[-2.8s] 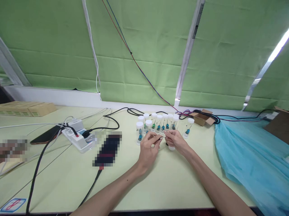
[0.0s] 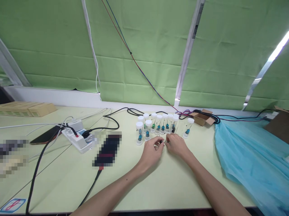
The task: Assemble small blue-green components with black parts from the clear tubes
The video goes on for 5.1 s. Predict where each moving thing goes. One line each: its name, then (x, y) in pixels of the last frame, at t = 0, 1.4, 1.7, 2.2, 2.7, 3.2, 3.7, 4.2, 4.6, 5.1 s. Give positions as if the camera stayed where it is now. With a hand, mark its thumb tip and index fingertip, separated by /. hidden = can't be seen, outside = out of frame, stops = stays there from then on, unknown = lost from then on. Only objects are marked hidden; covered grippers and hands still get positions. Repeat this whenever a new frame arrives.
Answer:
black component on a thin metal pin: (162, 141) (158, 138) (157, 137) hidden hidden hidden (149, 140) stops
left hand: (164, 143)/(166, 142) (160, 137)/(162, 136) (159, 138)/(161, 136) (160, 142)/(164, 138) (138, 148)/(143, 149) (131, 146)/(134, 147) (150, 143)/(154, 140) (149, 139)/(150, 137) stops
right hand: (168, 142)/(168, 142) (165, 141)/(167, 143) (164, 139)/(167, 143) (161, 135)/(159, 135) (155, 142)/(152, 144) (154, 144)/(151, 146) (158, 142)/(155, 142) (157, 143)/(153, 140) (158, 142)/(152, 138) (157, 143)/(154, 140)

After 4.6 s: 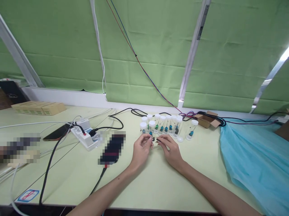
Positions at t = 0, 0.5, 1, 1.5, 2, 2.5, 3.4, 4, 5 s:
left hand: (153, 138)/(152, 138) (154, 139)/(154, 139) (154, 139)/(154, 138) (155, 140)/(155, 137) (156, 141)/(157, 139) (156, 140)/(158, 138) (156, 141)/(158, 138) (145, 134)/(151, 144) (153, 137)/(155, 148)
right hand: (161, 142)/(155, 139) (160, 143)/(158, 140) (160, 143)/(157, 139) (162, 142)/(159, 138) (163, 141)/(160, 139) (162, 142)/(159, 139) (161, 140)/(160, 139) (161, 142)/(159, 139) (162, 141)/(161, 146)

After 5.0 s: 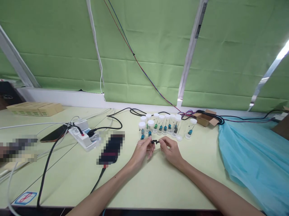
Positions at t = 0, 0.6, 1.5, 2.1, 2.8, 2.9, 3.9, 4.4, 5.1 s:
right hand: (161, 141)/(160, 145) (162, 138)/(162, 149) (160, 142)/(158, 140) (162, 139)/(163, 150) (159, 142)/(157, 141) (159, 141)/(158, 143) (160, 141)/(158, 139) (160, 140)/(162, 147) (160, 141)/(158, 138)

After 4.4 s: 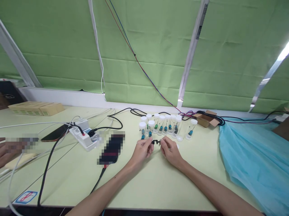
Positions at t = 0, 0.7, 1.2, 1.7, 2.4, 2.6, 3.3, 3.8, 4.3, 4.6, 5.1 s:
right hand: (161, 140)/(162, 147) (161, 141)/(158, 139) (162, 139)/(163, 148) (162, 140)/(160, 140) (163, 139)/(165, 150) (164, 138)/(164, 150) (162, 140)/(161, 145) (164, 138)/(163, 145) (160, 141)/(159, 142) (162, 139)/(164, 149) (162, 140)/(159, 140)

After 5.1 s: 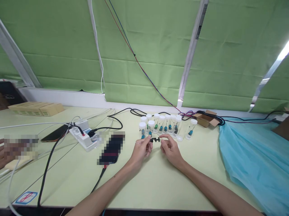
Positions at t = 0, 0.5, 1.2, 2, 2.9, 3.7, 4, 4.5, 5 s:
right hand: (162, 140)/(159, 140) (161, 140)/(161, 147) (161, 140)/(159, 141) (162, 140)/(163, 151) (159, 142)/(158, 142) (162, 140)/(160, 146) (160, 142)/(158, 140) (161, 141)/(161, 148) (163, 139)/(161, 147)

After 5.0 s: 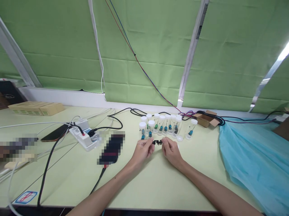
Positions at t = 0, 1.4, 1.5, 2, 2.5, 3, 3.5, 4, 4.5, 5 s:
right hand: (163, 139)/(161, 147) (161, 141)/(158, 140) (160, 142)/(158, 140) (162, 140)/(162, 150) (161, 141)/(159, 141) (161, 141)/(160, 150) (162, 140)/(158, 142) (161, 142)/(160, 151) (163, 140)/(163, 152) (159, 143)/(158, 145)

